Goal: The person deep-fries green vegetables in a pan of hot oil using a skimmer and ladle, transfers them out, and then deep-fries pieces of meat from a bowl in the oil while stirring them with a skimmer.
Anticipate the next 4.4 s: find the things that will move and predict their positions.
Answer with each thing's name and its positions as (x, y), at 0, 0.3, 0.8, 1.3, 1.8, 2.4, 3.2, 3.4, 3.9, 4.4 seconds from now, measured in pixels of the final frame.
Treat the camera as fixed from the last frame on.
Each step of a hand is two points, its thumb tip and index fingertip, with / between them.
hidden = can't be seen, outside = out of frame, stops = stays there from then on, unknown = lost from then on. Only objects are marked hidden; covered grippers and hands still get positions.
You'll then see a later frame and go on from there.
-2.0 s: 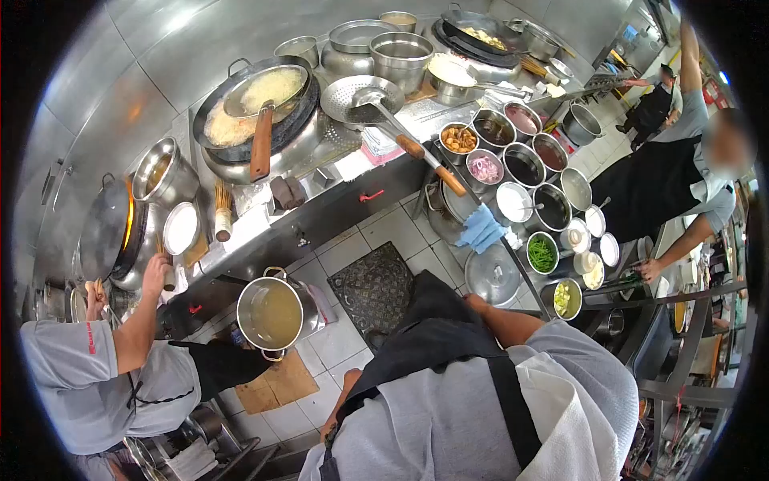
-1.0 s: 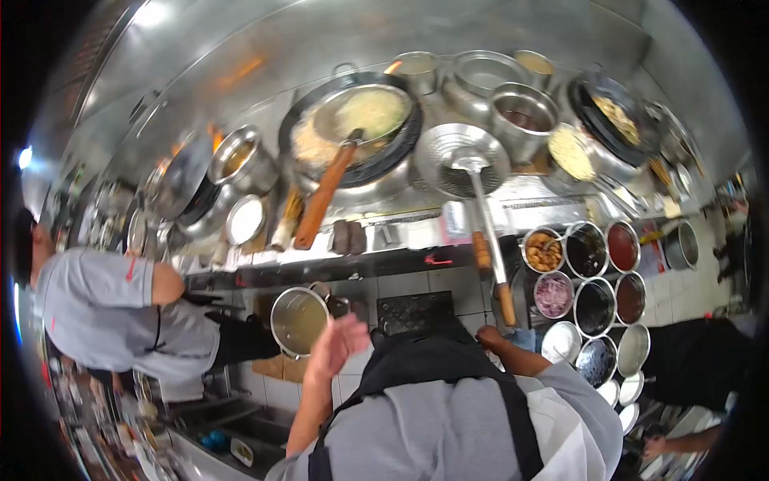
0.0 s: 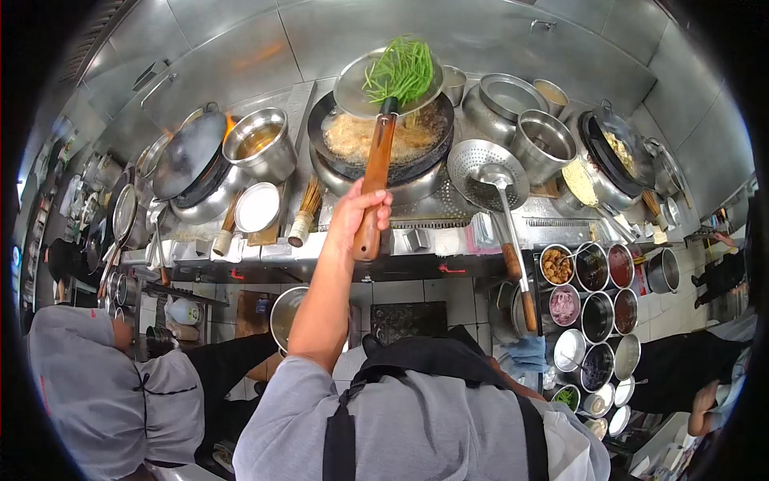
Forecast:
mesh skimmer with wooden handle: (389, 111) (394, 134) (390, 138) (392, 137) (391, 133) (388, 138) (388, 138) (389, 138) (386, 135) (382, 137)
bunch of green beans: (400, 72) (408, 116) (404, 121) (407, 119) (412, 106) (398, 116) stops
right hand: (473, 369)/(474, 364) (478, 345)/(471, 347) (476, 360)/(474, 360) (475, 365)/(474, 360) (475, 364)/(476, 358) (470, 360)/(469, 357) (471, 361)/(472, 356) (471, 359)/(470, 356) (474, 373)/(474, 368) (473, 357)/(470, 357)

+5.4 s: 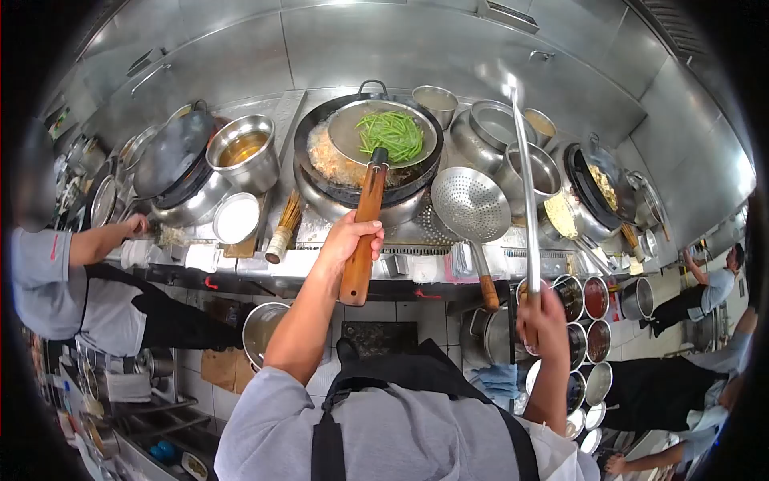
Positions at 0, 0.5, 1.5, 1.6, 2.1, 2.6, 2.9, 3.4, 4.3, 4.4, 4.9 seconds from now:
mesh skimmer with wooden handle: (379, 159) (365, 116) (433, 167) (442, 174) (441, 169) (510, 173) (536, 183) stops
perforated steel skimmer: (471, 216) (471, 216) (471, 216) (471, 216) (471, 216) (471, 216) (471, 216) (471, 216) (345, 264) (301, 326) outside
long steel ladle: (530, 204) (426, 78) (531, 230) (534, 240) (510, 248) (567, 247) (583, 253) (537, 242) (443, 328) (399, 357) outside
bunch of green beans: (390, 135) (371, 83) (464, 149) (477, 166) (481, 208) (481, 208) (481, 208) (481, 208) (339, 265) (289, 341) outside
left hand: (380, 223)/(375, 217) (351, 200)/(347, 190) (428, 262)/(423, 241) (434, 268)/(429, 247) (428, 269)/(426, 251) (527, 231)/(521, 225) (554, 234)/(551, 239) (484, 268)/(486, 281) (388, 420)/(379, 382) (360, 461)/(350, 429) outside
right hand: (522, 306)/(527, 280) (415, 115)/(421, 111) (522, 296)/(534, 274) (525, 305)/(540, 284) (510, 297)/(522, 278) (553, 305)/(563, 286) (561, 313)/(574, 294) (527, 328)/(538, 302) (487, 377)/(459, 360) (459, 402)/(430, 389) outside

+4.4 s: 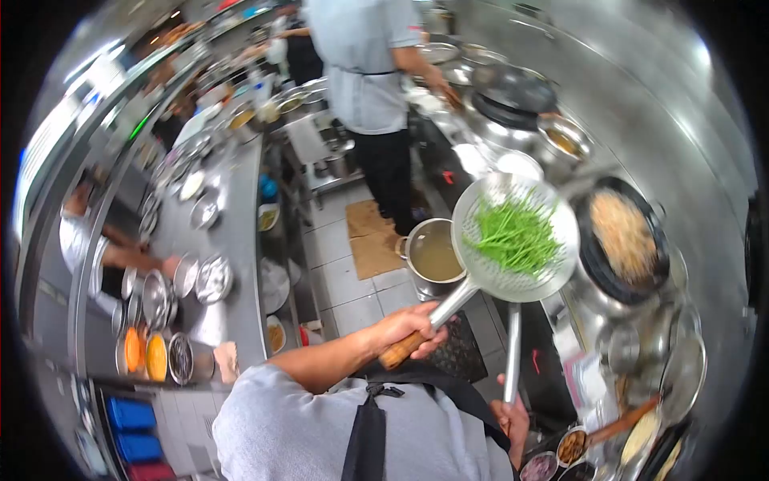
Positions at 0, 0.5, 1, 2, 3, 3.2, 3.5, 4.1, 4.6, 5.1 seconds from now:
mesh skimmer with wooden handle: (662, 398) (662, 398) (662, 398) (662, 398) (662, 398) (662, 398) (662, 398) (662, 398) (664, 395) (693, 344)
perforated steel skimmer: (505, 250) (254, 255) (123, 313) (116, 302) (429, 258) (531, 300) (617, 349) (623, 353) stops
long steel ladle: (513, 343) (293, 289) (173, 277) (167, 287) (457, 266) (583, 338) (626, 392) (609, 397) (617, 372) (620, 386)
bunch of green beans: (514, 236) (222, 244) (116, 300) (155, 308) (155, 308) hidden hidden hidden hidden hidden
left hand: (431, 336)/(454, 318) (219, 342)/(230, 322) (139, 355)/(139, 350) (146, 347)/(131, 340) (326, 311)/(352, 298) (445, 332)/(463, 324) (582, 371)/(580, 368) (599, 386)/(597, 377) (625, 435)/(613, 442) (676, 343)/(676, 349)
right hand: (504, 406)/(501, 379) (314, 328)/(315, 315) (197, 302)/(201, 292) (195, 302)/(187, 286) (403, 354)/(435, 336) (496, 395)/(529, 383) (568, 420)/(586, 416) (552, 423)/(575, 426) (546, 405)/(566, 413) (577, 413)/(596, 409)

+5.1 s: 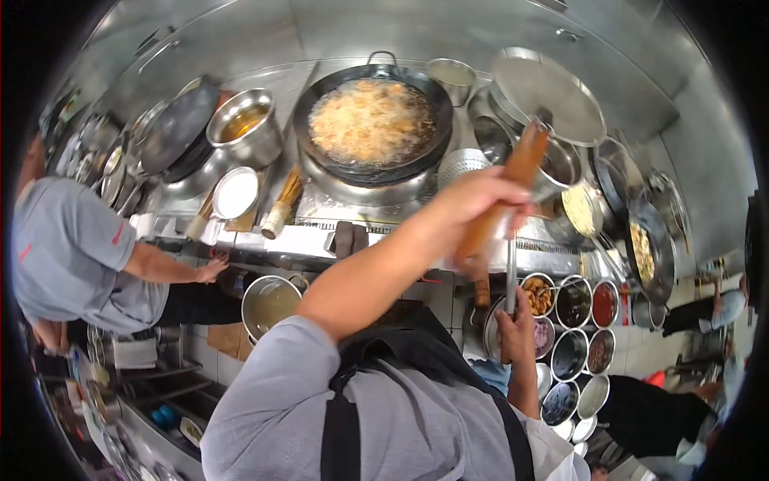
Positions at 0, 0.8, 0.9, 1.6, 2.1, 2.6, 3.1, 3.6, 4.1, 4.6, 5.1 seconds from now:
mesh skimmer with wooden handle: (541, 124) (301, 120) (310, 120) (303, 118) (326, 111) (329, 84) (348, 101) (353, 111) (335, 137) (327, 125) (334, 141)
long steel ladle: (511, 247) (411, 144) (404, 146) (429, 163) (420, 180) (457, 202) (400, 192) (468, 206) (465, 206) (410, 216) (473, 227)
batch of fried meat pieces: (370, 121) (370, 121) (369, 122) (354, 123) (381, 128) (395, 132) (404, 135) (378, 157) stops
left hand: (523, 195)/(530, 192) (294, 192)/(290, 182) (304, 190)/(301, 185) (289, 215)/(284, 200) (287, 221)/(287, 203) (277, 162)/(280, 143) (296, 149)/(299, 136) (304, 163)/(307, 150) (270, 198)/(277, 185) (258, 170)/(264, 161) (267, 200)/(272, 183)
right hand: (499, 314)/(513, 286) (408, 177)/(416, 174) (402, 178)/(413, 174) (449, 239)/(456, 202) (437, 248)/(445, 217) (485, 283)/(489, 246) (432, 256)/(430, 226) (465, 284)/(477, 253) (469, 294)/(482, 261) (456, 303)/(455, 263) (490, 329)/(500, 289)

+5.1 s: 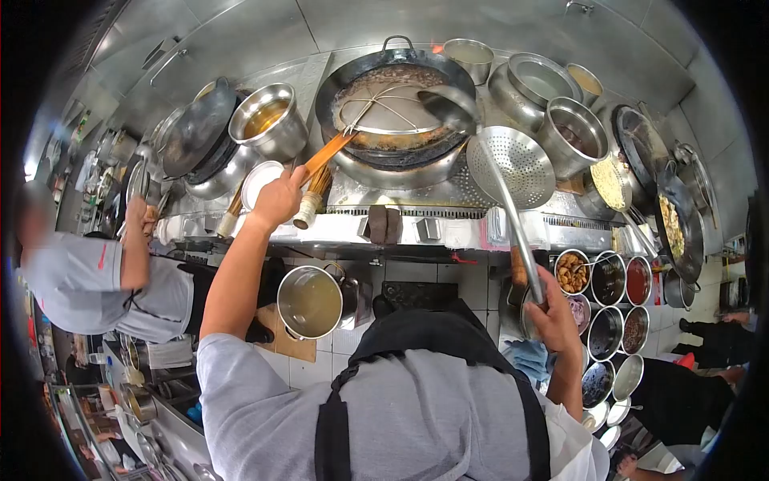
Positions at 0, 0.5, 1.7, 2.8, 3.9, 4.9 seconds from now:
long steel ladle: (507, 202) (513, 179) (527, 227) hidden hidden hidden
left hand: (297, 189)/(301, 172) (288, 200)/(303, 171) (306, 225)/(304, 198) (348, 438)/(348, 434) (342, 425)/(344, 424) outside
right hand: (528, 306)/(537, 265) (504, 278)/(522, 249) (531, 308)/(545, 277) (343, 324)/(338, 310) (335, 281)/(338, 277) (259, 445)/(247, 437)

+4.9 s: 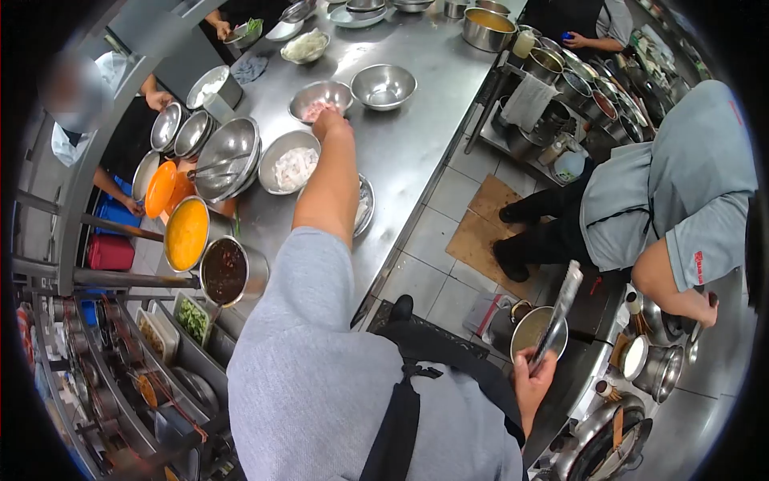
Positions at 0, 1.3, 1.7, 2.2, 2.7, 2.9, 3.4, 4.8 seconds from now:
metal tongs: (556, 315) (631, 468) outside outside outside outside outside outside
steel bowl of raw meat: (321, 103) (608, 412) outside outside (633, 477) (625, 475) outside (630, 471)
left hand: (327, 108)/(330, 113) (587, 399)/(590, 400) (579, 475)/(582, 474) (605, 472)/(605, 470) (623, 468)/(622, 469) (616, 467)/(617, 468) (603, 479)/(603, 478) (620, 463)/(620, 462)
right hand: (515, 361)/(530, 348) outside outside outside outside outside outside outside

